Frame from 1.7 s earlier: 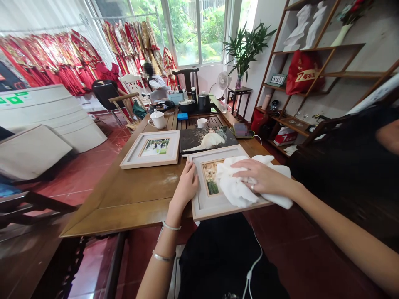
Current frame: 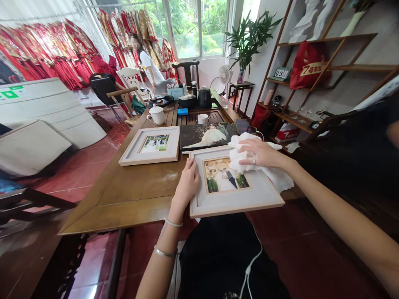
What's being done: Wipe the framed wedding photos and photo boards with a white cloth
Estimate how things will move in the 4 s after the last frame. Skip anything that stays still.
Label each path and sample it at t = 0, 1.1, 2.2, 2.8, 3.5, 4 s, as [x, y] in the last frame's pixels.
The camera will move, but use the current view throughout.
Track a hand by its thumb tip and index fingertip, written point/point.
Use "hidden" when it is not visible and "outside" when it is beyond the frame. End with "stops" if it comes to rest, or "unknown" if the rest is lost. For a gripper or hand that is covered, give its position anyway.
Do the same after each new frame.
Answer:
white cloth: [256, 159] [246, 158] [257, 175] [242, 163] [250, 191] [264, 185]
right hand: [240, 162]/[239, 156] [236, 150]/[232, 138] [241, 165]/[234, 153] [230, 153]/[227, 140] [233, 183]/[224, 171] [254, 176]/[241, 168]

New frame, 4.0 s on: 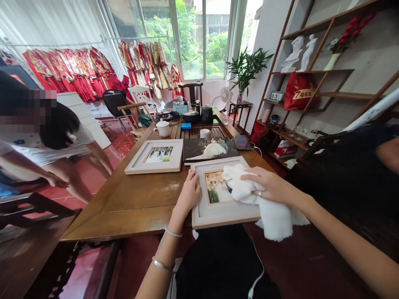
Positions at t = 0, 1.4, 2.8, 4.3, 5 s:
white cloth: [262, 198] [247, 177] [242, 183] [257, 224] [229, 188]
right hand: [252, 189]/[240, 181] [237, 165]/[231, 158] [226, 178]/[220, 169] [241, 217]/[230, 208] [211, 178]/[206, 171]

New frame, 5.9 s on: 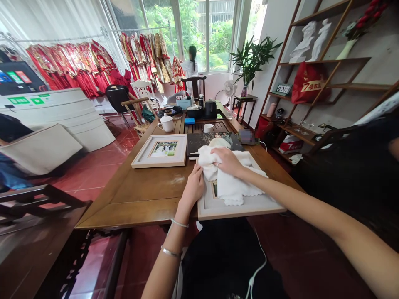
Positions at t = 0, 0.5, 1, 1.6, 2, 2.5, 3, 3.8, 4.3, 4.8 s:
white cloth: [228, 173] [229, 183] [239, 221] [256, 174] [259, 179] [263, 206] [244, 171] [250, 178] [242, 193] [254, 187]
right hand: [216, 164]/[210, 156] [213, 175]/[206, 167] [241, 225]/[223, 221] [246, 164]/[239, 157] [244, 167]/[240, 159] [252, 194]/[241, 186] [233, 162]/[226, 157] [237, 166]/[231, 160] [225, 192]/[220, 185] [235, 173]/[231, 167]

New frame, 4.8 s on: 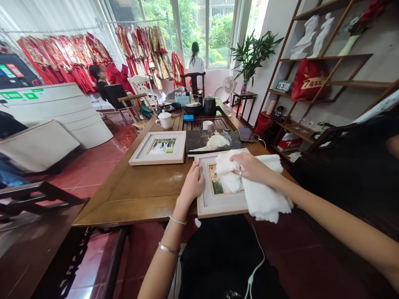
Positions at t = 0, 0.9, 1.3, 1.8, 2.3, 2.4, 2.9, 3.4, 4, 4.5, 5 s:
white cloth: [252, 184] [244, 200] [253, 194] [229, 172] [248, 198] [255, 196] [225, 176] [228, 181] [231, 190] [251, 197] [227, 202]
left hand: [201, 174]/[204, 166] [202, 174]/[204, 166] [202, 174]/[205, 166] [202, 173]/[205, 165] [199, 172]/[204, 166] [199, 172]/[204, 165] [197, 170]/[203, 166] [196, 164]/[195, 158] [202, 166]/[206, 165] [201, 167]/[206, 162] [202, 169]/[204, 159]
right hand: [234, 170]/[230, 164] [231, 203]/[223, 202] [237, 189]/[226, 183] [216, 162]/[209, 156] [235, 195]/[222, 191] [239, 189]/[227, 185] [209, 167]/[203, 152] [210, 173]/[199, 167] [219, 205]/[203, 200] [239, 192]/[225, 184] [212, 214]/[199, 201]

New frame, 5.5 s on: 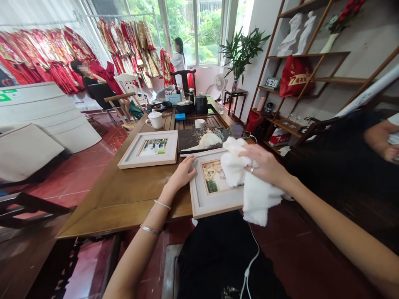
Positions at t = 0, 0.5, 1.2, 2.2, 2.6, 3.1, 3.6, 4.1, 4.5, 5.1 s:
white cloth: [251, 179] [240, 169] [231, 152] [233, 150] [239, 164] [257, 202] [234, 163] [235, 176] [244, 204] [233, 165]
right hand: [245, 164]/[237, 157] [236, 178]/[230, 162] [228, 156]/[227, 144] [230, 153]/[229, 139] [237, 165]/[230, 150] [258, 197]/[243, 183] [226, 154]/[222, 143] [226, 184]/[219, 174] [250, 212]/[229, 200] [219, 161]/[213, 151]

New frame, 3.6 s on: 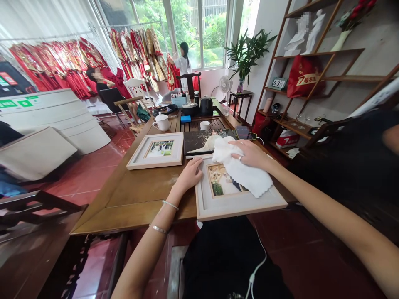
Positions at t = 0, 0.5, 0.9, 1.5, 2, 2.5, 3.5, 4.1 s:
white cloth: [240, 165] [241, 178] [251, 207] [239, 167] [230, 189] [248, 193] [228, 181] [226, 212]
left hand: [199, 170]/[204, 160] [199, 170]/[204, 161] [199, 171]/[205, 160] [198, 171]/[204, 161] [197, 168]/[202, 161] [196, 168]/[202, 162] [201, 158]/[206, 163] [203, 169]/[204, 160]
right hand: [232, 156]/[228, 144] [233, 186]/[225, 176] [258, 215]/[235, 203] [225, 163]/[218, 152] [229, 195]/[215, 188] [244, 194]/[232, 187] [218, 186]/[202, 177] [228, 227]/[206, 219]

